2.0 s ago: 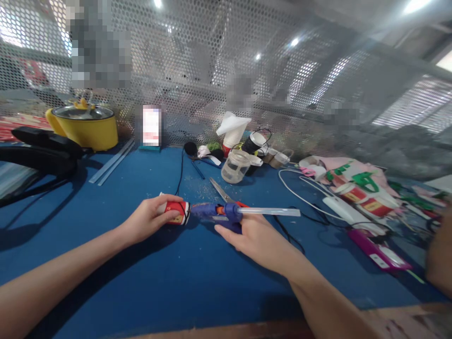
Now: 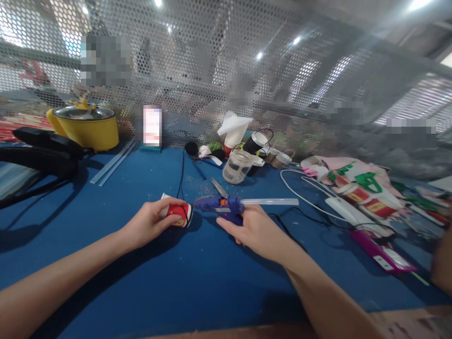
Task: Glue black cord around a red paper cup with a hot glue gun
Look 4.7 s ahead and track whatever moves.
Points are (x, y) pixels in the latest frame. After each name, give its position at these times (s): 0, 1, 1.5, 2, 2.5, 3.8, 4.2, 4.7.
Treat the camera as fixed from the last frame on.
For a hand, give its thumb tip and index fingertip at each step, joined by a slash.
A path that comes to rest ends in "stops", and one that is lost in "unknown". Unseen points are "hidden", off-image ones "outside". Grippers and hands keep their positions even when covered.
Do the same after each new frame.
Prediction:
blue hot glue gun: (222, 206) (224, 211) (223, 210) (223, 214) (222, 218) (221, 205) (218, 204) (222, 206)
right hand: (221, 217)/(232, 237) (223, 223)/(231, 240) (220, 220)/(224, 235) (221, 224)/(221, 231) (221, 230)/(221, 236) (219, 216)/(223, 226) (217, 215)/(226, 229) (221, 218)/(227, 232)

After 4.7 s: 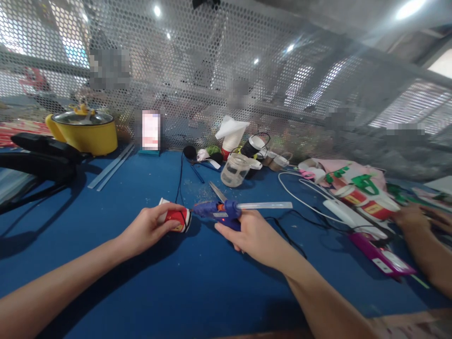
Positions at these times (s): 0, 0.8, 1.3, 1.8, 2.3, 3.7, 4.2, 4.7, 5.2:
blue hot glue gun: (220, 211) (218, 209) (219, 209) (220, 207) (233, 195) (251, 159) stops
black cord: (178, 193) (178, 193) (178, 194) (178, 194) (178, 191) (187, 193) (197, 203) stops
left hand: (180, 219)/(184, 210) (180, 220)/(184, 210) (180, 220)/(185, 210) (180, 219)/(184, 210) (179, 217)/(183, 207) (181, 233)/(191, 221) (183, 222)/(185, 211) (184, 228)/(189, 216) (180, 227)/(187, 215)
right hand: (219, 222)/(226, 236) (216, 221)/(226, 235) (216, 223)/(230, 238) (217, 223)/(228, 235) (229, 209)/(233, 210) (179, 202)/(178, 202) (196, 187)/(198, 192) (193, 190)/(196, 196) (190, 194)/(193, 201)

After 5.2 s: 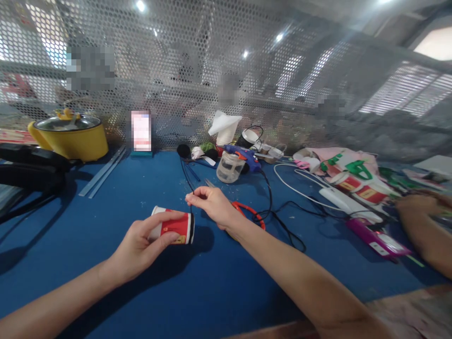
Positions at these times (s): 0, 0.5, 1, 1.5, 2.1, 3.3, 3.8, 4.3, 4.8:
red paper cup: (174, 226) (172, 225) (170, 224) (170, 226) (166, 218) (175, 214) (183, 231) (179, 224) (177, 221)
black cord: (191, 203) (189, 200) (187, 200) (187, 200) (182, 195) (189, 196) (180, 202) (179, 196) (179, 195)
left hand: (176, 231)/(183, 217) (175, 229)/(183, 215) (174, 222)/(177, 211) (175, 223)/(177, 210) (168, 204)/(169, 199) (185, 212)/(186, 197) (191, 223)/(194, 219) (182, 215)/(187, 215) (180, 212)/(185, 213)
right hand: (185, 196)/(189, 202) (182, 201)/(187, 207) (180, 203)/(186, 210) (180, 204)/(185, 211) (190, 194)/(194, 202) (204, 211)/(199, 196) (197, 189)/(187, 193) (239, 155)/(241, 162) (234, 179)/(230, 176)

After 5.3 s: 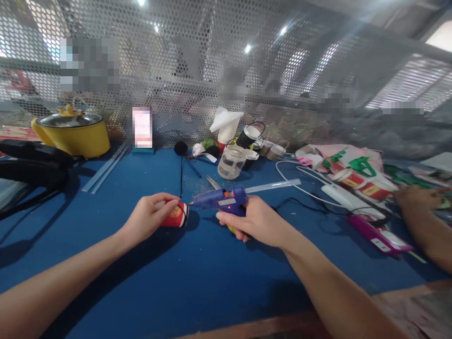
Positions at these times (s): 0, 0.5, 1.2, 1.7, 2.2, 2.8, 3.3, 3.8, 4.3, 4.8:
blue hot glue gun: (224, 201) (221, 207) (221, 207) (220, 212) (220, 212) (219, 208) (217, 205) (215, 200) (217, 201) (218, 202)
right hand: (217, 215)/(225, 223) (217, 220)/(230, 235) (218, 221)/(236, 239) (217, 224)/(235, 241) (217, 224)/(227, 238) (216, 220)/(231, 237) (215, 218)/(232, 236) (212, 214)/(223, 229) (214, 214)/(222, 229) (215, 216)/(225, 232)

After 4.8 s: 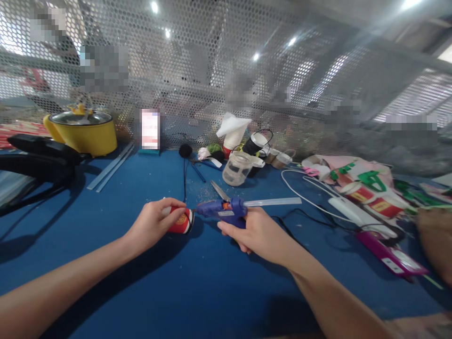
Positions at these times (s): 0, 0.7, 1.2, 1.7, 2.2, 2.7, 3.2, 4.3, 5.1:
blue hot glue gun: (225, 209) (226, 211) (225, 212) (227, 216) (226, 214) (227, 219) (238, 191) (252, 156) (252, 156)
black cord: (185, 196) (186, 196) (185, 196) (185, 196) (185, 196) (184, 196) (184, 190) (182, 191) (201, 201)
right hand: (221, 222)/(231, 240) (222, 224)/(229, 239) (221, 225)/(232, 244) (223, 228)/(244, 252) (220, 226)/(239, 248) (223, 232)/(250, 258) (234, 206)/(239, 207) (218, 167)/(212, 186) (196, 188)/(191, 190)

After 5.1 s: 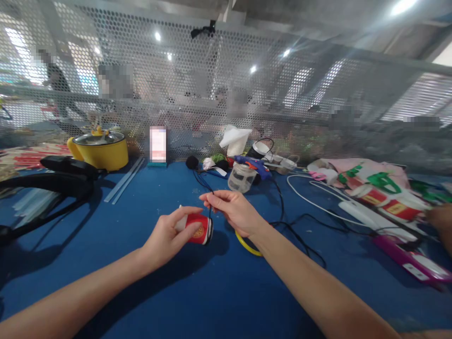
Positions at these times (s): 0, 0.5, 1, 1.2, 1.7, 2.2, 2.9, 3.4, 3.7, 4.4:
red paper cup: (196, 227) (194, 228) (197, 231) (196, 230) (196, 229) (194, 226) (193, 226) (186, 218) (188, 218) (190, 220)
black cord: (210, 208) (213, 210) (214, 210) (213, 211) (212, 210) (208, 206) (204, 206) (200, 208) (202, 211) (206, 211)
left hand: (198, 223)/(201, 213) (201, 216)/(200, 212) (201, 222)/(202, 216) (200, 222)/(202, 216) (199, 222)/(201, 216) (196, 221)/(200, 215) (197, 218)/(198, 212) (190, 199)/(190, 199) (193, 204)/(191, 202) (194, 206)/(195, 200)
right hand: (205, 197)/(201, 199) (211, 191)/(207, 194) (208, 194)/(207, 202) (207, 195)/(206, 203) (205, 199)/(206, 209) (201, 202)/(206, 213) (199, 206)/(200, 216) (201, 212)/(205, 219) (207, 206)/(204, 219) (207, 216)/(210, 224)

